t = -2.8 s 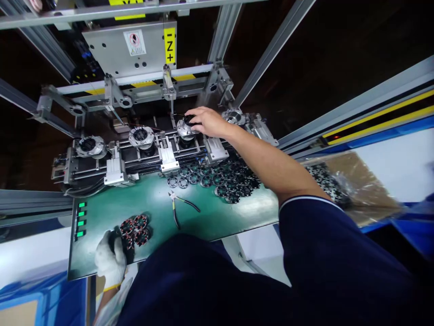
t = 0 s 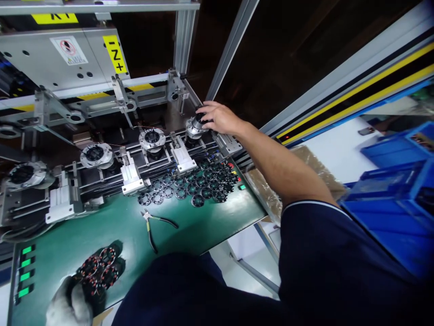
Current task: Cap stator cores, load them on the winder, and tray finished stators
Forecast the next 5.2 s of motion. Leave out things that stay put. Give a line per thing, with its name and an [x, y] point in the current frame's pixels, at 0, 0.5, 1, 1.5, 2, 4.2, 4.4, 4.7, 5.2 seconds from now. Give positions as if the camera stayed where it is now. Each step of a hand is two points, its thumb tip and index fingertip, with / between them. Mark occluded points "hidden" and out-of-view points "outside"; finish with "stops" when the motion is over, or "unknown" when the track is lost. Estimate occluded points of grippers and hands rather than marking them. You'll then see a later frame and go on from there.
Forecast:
copper-wound stator: [88, 284] [88, 284] [88, 284] [88, 284] [88, 284] [89, 308] [85, 303] [80, 297] [61, 325]
right hand: [199, 127]/[198, 125] [195, 130]/[197, 125] [209, 116]/[200, 117] unknown

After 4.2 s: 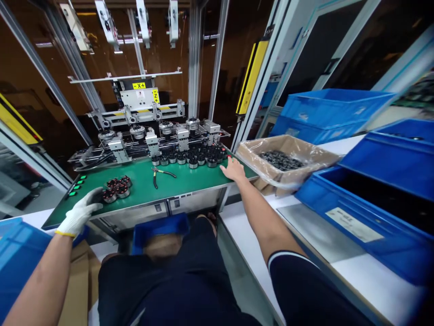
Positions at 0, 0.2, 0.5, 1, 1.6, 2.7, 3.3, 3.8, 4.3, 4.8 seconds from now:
copper-wound stator: [109, 196] [108, 195] [105, 194] [92, 199] stops
copper-wound stator: [113, 185] [113, 185] [113, 185] [113, 185] [113, 185] [113, 185] [113, 185] [116, 190] [107, 195] [107, 194]
copper-wound stator: [123, 190] [123, 190] [123, 190] [123, 190] [123, 190] [126, 185] [133, 178] [133, 178] [132, 178] [143, 174]
right hand: [220, 166]/[226, 159] [220, 164]/[228, 158] [222, 165]/[229, 162] [141, 194]/[138, 186] [99, 201]/[102, 205] [126, 194]/[121, 189] [113, 187]/[116, 190] [124, 197]/[121, 197] [134, 186]/[130, 178] [143, 181]/[142, 179]

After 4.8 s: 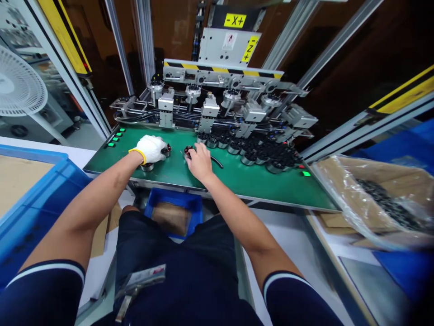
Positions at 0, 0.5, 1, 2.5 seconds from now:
copper-wound stator: [165, 150] [165, 157] [163, 160] [163, 160]
copper-wound stator: [189, 152] [194, 150] [194, 150] [165, 186]
left hand: [166, 158]/[164, 152] [167, 160]/[164, 156] [167, 159]/[167, 154] [171, 192]/[161, 189]
right hand: [185, 160]/[184, 157] [168, 161]/[168, 161] [200, 174]/[199, 171] [209, 166]/[207, 159]

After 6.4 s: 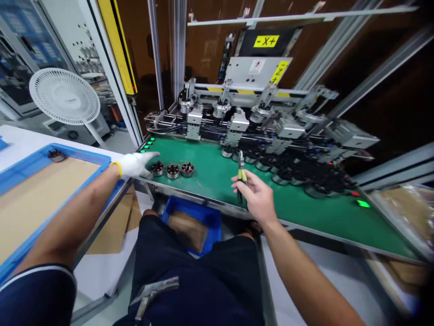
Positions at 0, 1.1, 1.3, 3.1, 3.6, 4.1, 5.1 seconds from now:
yellow-handled cutting pliers: [241, 175] [198, 235] [198, 232] hidden [196, 233] [206, 243] [203, 240]
copper-wound stator: [157, 168] [159, 207] [161, 207] [50, 162] stops
copper-wound stator: [173, 170] [173, 170] [173, 170] [173, 170] [173, 170] [173, 170] [167, 206]
left hand: [151, 176]/[157, 153] [169, 213]/[162, 190] [171, 213]/[165, 191] [68, 163]/[42, 162] [71, 155]/[46, 155] [173, 178]/[174, 156] [180, 212]/[169, 194]
right hand: [236, 178]/[234, 170] [199, 266]/[189, 226] [200, 264]/[190, 226] unknown

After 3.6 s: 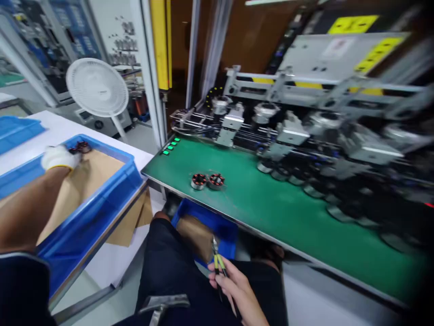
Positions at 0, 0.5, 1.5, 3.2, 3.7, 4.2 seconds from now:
yellow-handled cutting pliers: [218, 260] [231, 278] [235, 283] [212, 264] [215, 262] [227, 283]
copper-wound stator: [199, 181] [196, 180] [178, 223] hidden hidden hidden
left hand: [95, 150]/[72, 147] [197, 190]/[199, 163] [209, 240]/[196, 215] unknown
right hand: [214, 272]/[210, 260] [230, 309]/[223, 265] outside/[229, 265] [209, 288]/[206, 262] [214, 286]/[210, 257] [226, 321]/[219, 268]

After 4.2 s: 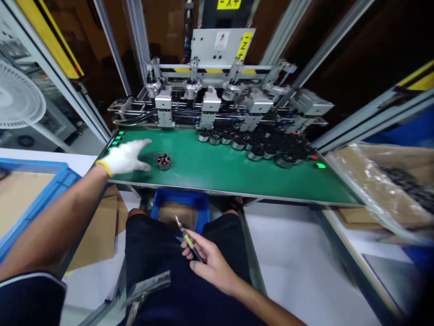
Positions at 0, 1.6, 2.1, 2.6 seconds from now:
yellow-handled cutting pliers: [187, 239] [193, 234] [190, 205] [186, 181]
copper-wound stator: [163, 161] [85, 240] outside outside
left hand: [146, 167]/[145, 140] [98, 239]/[84, 202] outside outside
right hand: [189, 266]/[181, 231] [191, 248]/[187, 226] unknown

